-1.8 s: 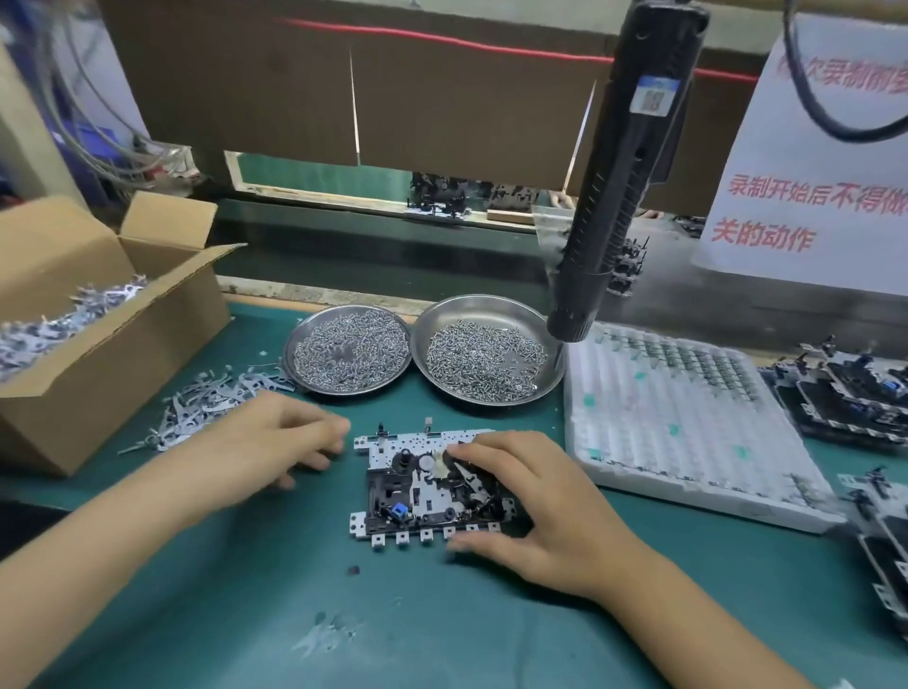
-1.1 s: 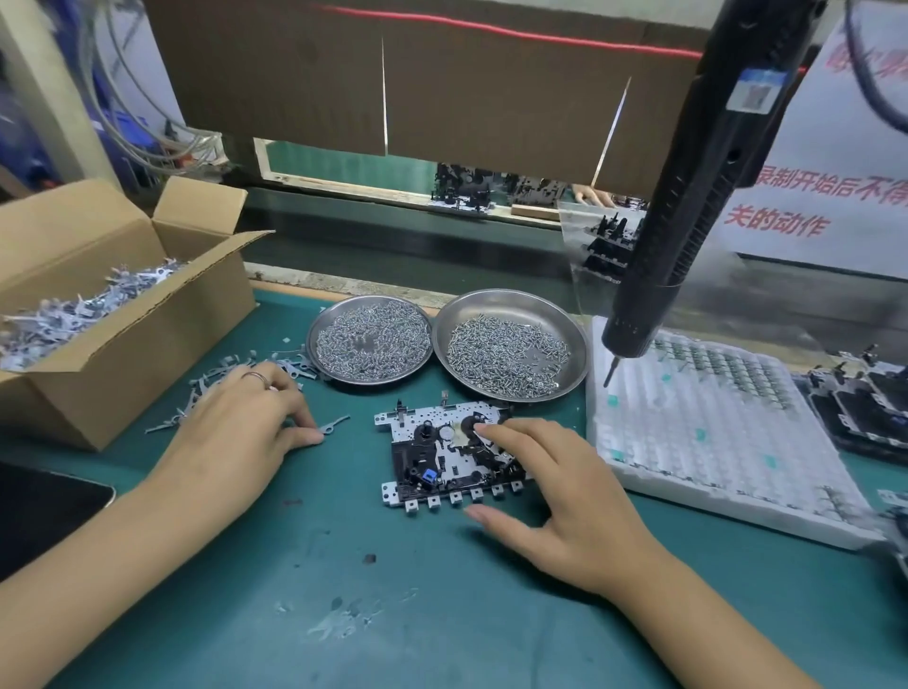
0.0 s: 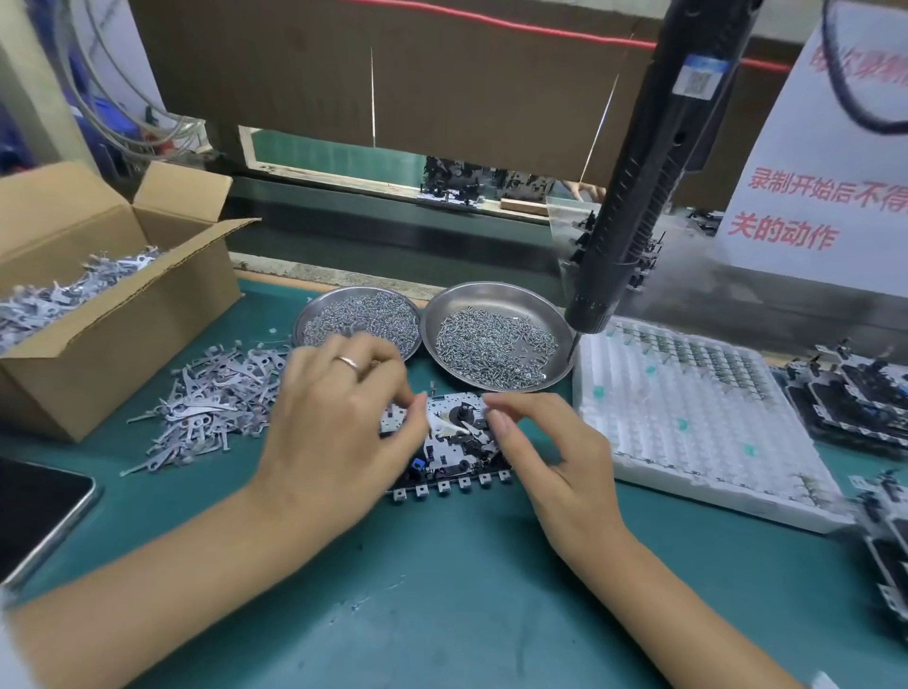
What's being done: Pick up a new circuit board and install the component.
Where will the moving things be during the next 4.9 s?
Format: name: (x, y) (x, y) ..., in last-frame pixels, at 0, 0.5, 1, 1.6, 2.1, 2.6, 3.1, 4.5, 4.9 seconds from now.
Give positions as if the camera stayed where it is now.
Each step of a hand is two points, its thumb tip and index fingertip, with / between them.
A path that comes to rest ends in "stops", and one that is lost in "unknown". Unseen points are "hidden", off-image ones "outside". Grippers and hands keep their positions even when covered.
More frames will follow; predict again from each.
small flat metal lever: (426, 412) (454, 427) (450, 452) (450, 458) (451, 460) (451, 461) (452, 460) (428, 453) (428, 453)
left hand: (425, 399)/(402, 414) (458, 421)/(450, 432) (455, 449)/(440, 464) (455, 457)/(443, 468) (459, 459)/(449, 463) (454, 457)/(442, 469) (457, 459)/(444, 466) (373, 339)/(365, 344) (363, 325)/(360, 328)
right hand: (495, 415)/(480, 400) (472, 432)/(463, 414) (464, 455)/(453, 433) (469, 463)/(461, 460) (471, 458)/(459, 455) (466, 467)/(460, 462) (469, 455)/(461, 456) (521, 367)/(508, 351) (513, 373)/(511, 350)

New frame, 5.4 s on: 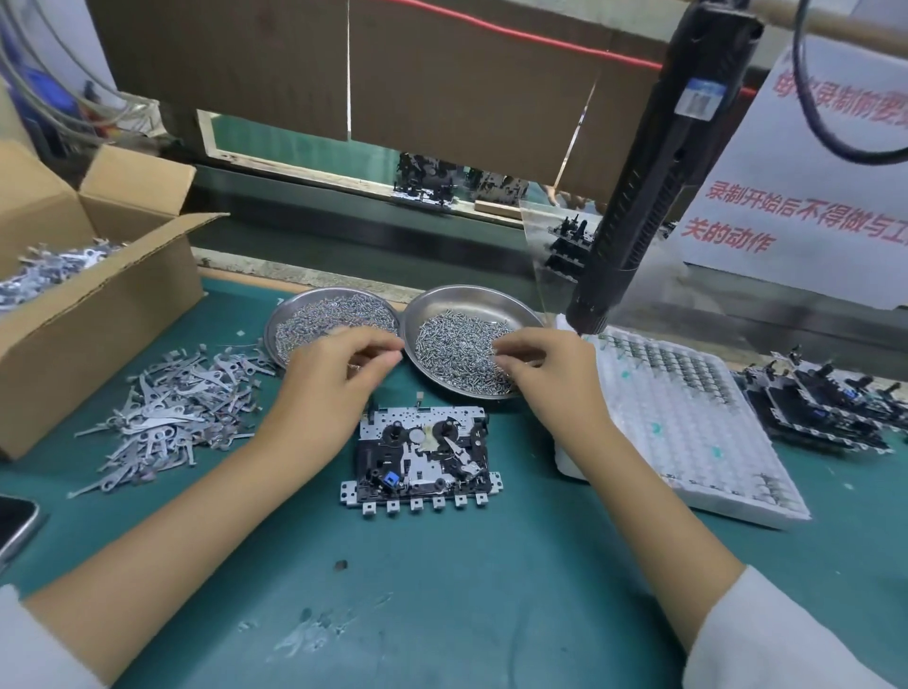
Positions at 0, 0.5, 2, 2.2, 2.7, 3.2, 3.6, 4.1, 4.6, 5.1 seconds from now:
tiny green and silver component: hidden hidden hidden hidden (723, 391) (663, 415) (491, 415) (480, 422) (461, 430) (421, 474)
left hand: (395, 352)/(407, 340) (448, 404)/(454, 378) (473, 422)/(482, 384) (459, 409)/(472, 393) (454, 407)/(465, 395) (462, 410)/(470, 389) (468, 416)/(480, 392) (480, 429)/(490, 412) (475, 433)/(475, 394) (388, 398)/(404, 393)
right hand: (502, 357)/(491, 343) (488, 386)/(494, 347) (493, 393)/(484, 395) (625, 361)/(615, 356) (761, 401)/(715, 384) (661, 421)/(660, 417) (491, 431)/(494, 400) (481, 431)/(478, 408) (469, 441)/(466, 426) (426, 481)/(418, 471)

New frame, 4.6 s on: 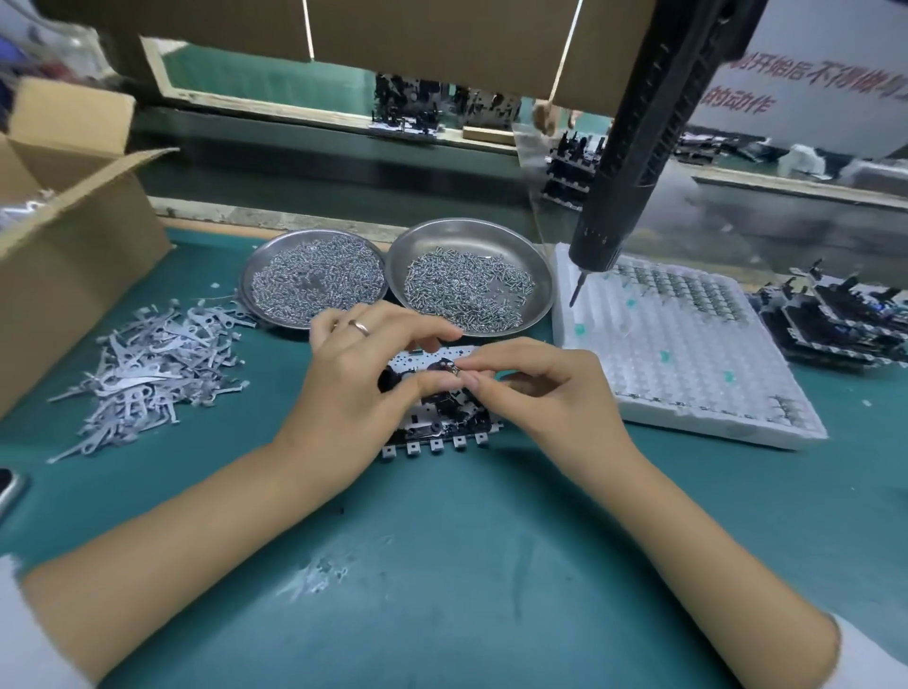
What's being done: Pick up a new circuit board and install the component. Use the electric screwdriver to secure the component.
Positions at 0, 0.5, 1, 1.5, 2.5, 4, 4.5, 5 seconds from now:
black and silver circuit board mechanism: (426, 402) (405, 403) (404, 404) (405, 404) (414, 396) (395, 399) (395, 401) (408, 399)
black electric screwdriver: (664, 88) (664, 88) (664, 88) (664, 88) (606, 33) (545, 157) (539, 163) (595, 154)
tiny green and silver component: (453, 368) (416, 418) (411, 424) (409, 422) (421, 417) (417, 421) (416, 423) (422, 419)
left hand: (468, 371)/(465, 328) (370, 340)/(387, 333) (387, 360)/(406, 367) (418, 436)/(422, 392) (434, 432)/(438, 406) (427, 437)/(422, 415) (424, 436)/(419, 415) (426, 438)/(428, 413)
right hand: (463, 380)/(457, 364) (421, 424)/(411, 415) (418, 424)/(411, 417) (425, 427)/(413, 410) (497, 134)/(557, 84) (432, 235)/(470, 229) (430, 238)/(469, 223) (471, 220)/(505, 213)

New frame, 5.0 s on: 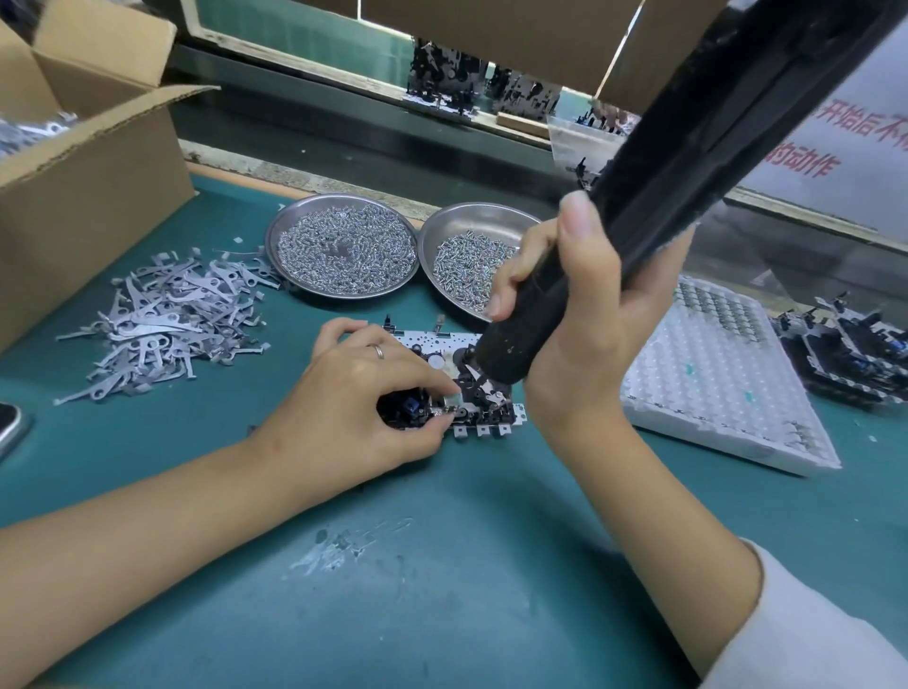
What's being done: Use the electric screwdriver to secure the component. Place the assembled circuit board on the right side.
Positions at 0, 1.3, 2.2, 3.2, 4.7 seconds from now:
black and silver circuit board mechanism: (443, 382) (487, 439) outside outside (867, 435)
black and silver circuit board mechanism: hidden (668, 183) (668, 183) (668, 183) (685, 121)
black electric screwdriver: (695, 149) (860, 36) stops
left hand: (455, 424)/(458, 399) (488, 557)/(527, 359) (491, 432)/(505, 348) (503, 435)/(504, 377) (614, 115)/(618, 98)
right hand: (556, 201)/(584, 200) (418, 485)/(468, 345) (907, 314)/outside (795, 391)/(805, 427) (614, 325)/(608, 314)

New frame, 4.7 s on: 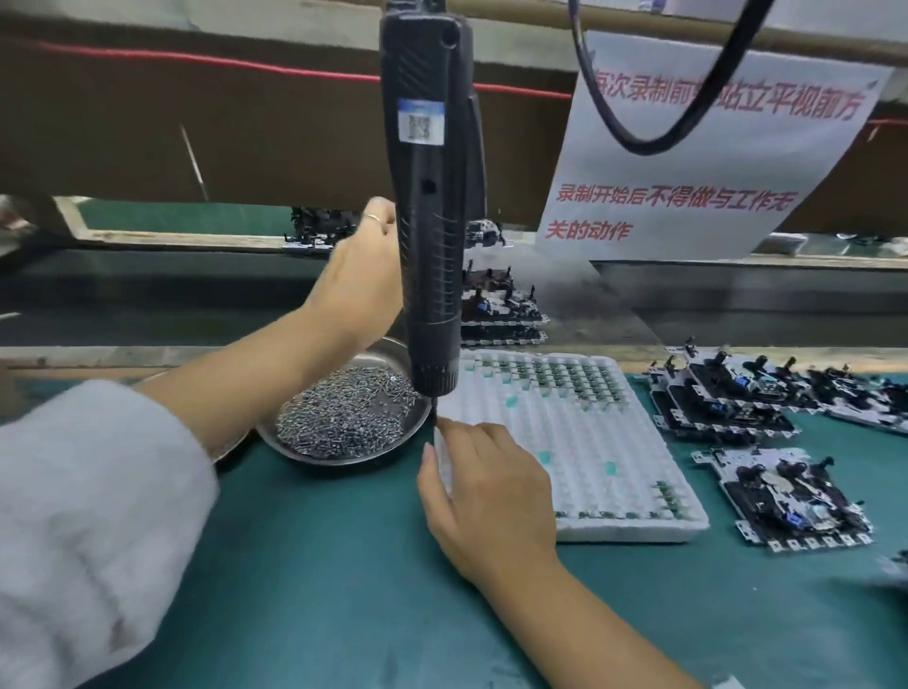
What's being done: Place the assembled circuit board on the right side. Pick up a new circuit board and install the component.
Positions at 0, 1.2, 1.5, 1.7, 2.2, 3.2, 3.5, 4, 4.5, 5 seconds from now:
black and silver circuit board mechanism: (471, 234) (278, 557) (278, 555) (280, 553) (247, 575) (274, 557) (276, 556) (282, 554) stops
small flat metal lever: hidden hidden outside outside (216, 573) (267, 577) (269, 578) (276, 576) (275, 566) hidden
left hand: (404, 245)/(409, 229) (35, 574)/(21, 545) (18, 552)/(30, 553) (13, 526)/(5, 545) (180, 573)/(198, 592) (264, 576)/(264, 563) (260, 580)/(260, 566) (269, 586)/(274, 558) (272, 579)/(274, 540) (221, 523)/(229, 512)
right hand: (433, 444)/(441, 427) (287, 622)/(291, 552) (286, 623)/(289, 557) (288, 621)/(291, 556) (291, 549)/(277, 506) (291, 591)/(271, 563) (295, 586)/(273, 562) (315, 567)/(281, 563) (306, 559)/(291, 548) (314, 547)/(297, 530)

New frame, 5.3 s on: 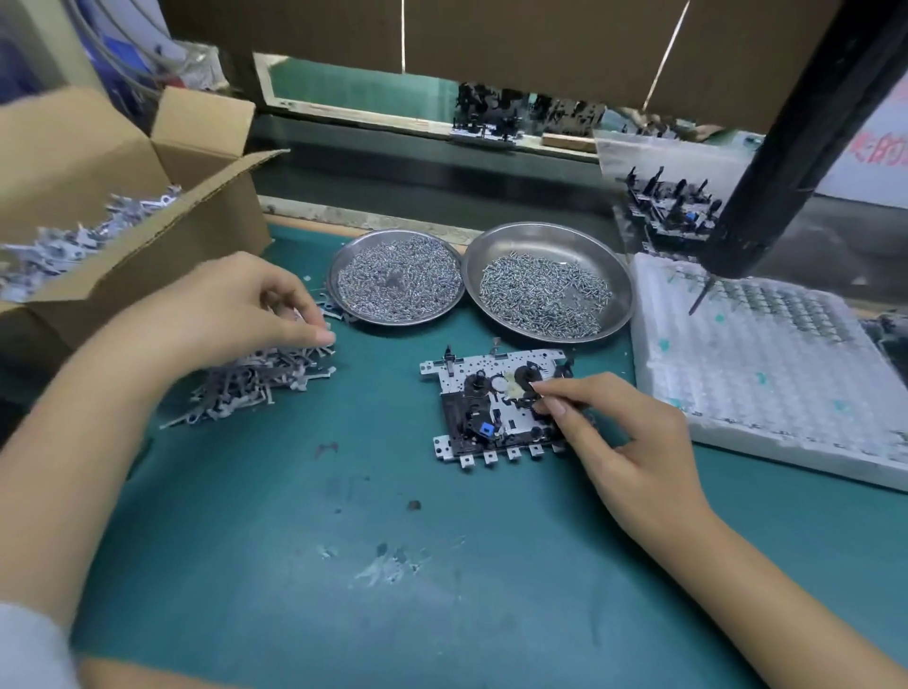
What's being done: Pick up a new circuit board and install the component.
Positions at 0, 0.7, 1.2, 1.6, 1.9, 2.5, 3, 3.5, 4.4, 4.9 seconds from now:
tiny green and silver component: hidden hidden hidden hidden hidden hidden hidden hidden (867, 309) (555, 367)
left hand: (349, 336)/(325, 338) (345, 353)/(315, 364) (424, 327)/(407, 336) (500, 375)/(504, 362) (544, 351)/(541, 315) (562, 357)/(548, 307) (559, 367)/(557, 320) (553, 355)/(562, 337) (542, 353)/(548, 331) (554, 360)/(563, 336)
right hand: (551, 403)/(535, 385) (547, 406)/(529, 390) (553, 312)/(540, 286) (552, 319)/(552, 305) (573, 294)/(559, 285) (554, 352)/(555, 323) (547, 362)/(546, 333) (710, 338)/(694, 334) (903, 315)/(851, 320) (568, 374)/(562, 360)

